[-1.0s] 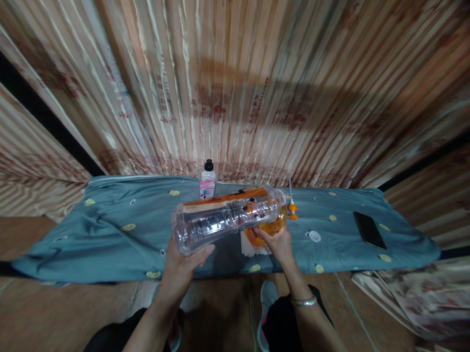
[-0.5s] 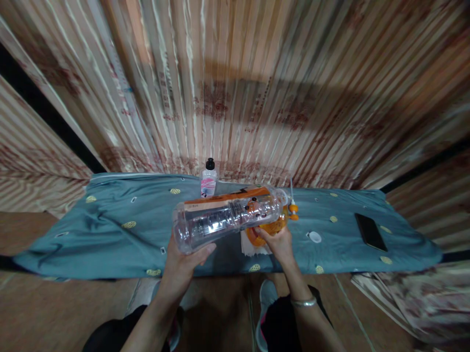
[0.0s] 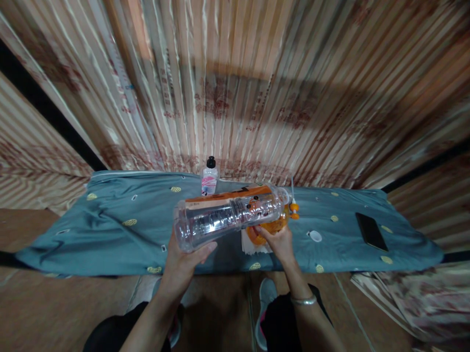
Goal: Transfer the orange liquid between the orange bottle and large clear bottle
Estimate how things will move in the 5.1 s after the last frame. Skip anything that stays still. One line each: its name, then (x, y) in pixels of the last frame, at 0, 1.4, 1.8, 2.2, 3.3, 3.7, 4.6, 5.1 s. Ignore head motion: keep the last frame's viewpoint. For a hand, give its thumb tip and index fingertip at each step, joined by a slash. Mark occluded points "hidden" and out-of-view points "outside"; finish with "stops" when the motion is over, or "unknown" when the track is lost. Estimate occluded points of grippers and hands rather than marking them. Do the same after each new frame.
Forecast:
left hand: (217, 239)/(201, 218) (219, 238)/(203, 218) (219, 239)/(210, 223) (219, 238)/(212, 224) (219, 237)/(207, 219) stops

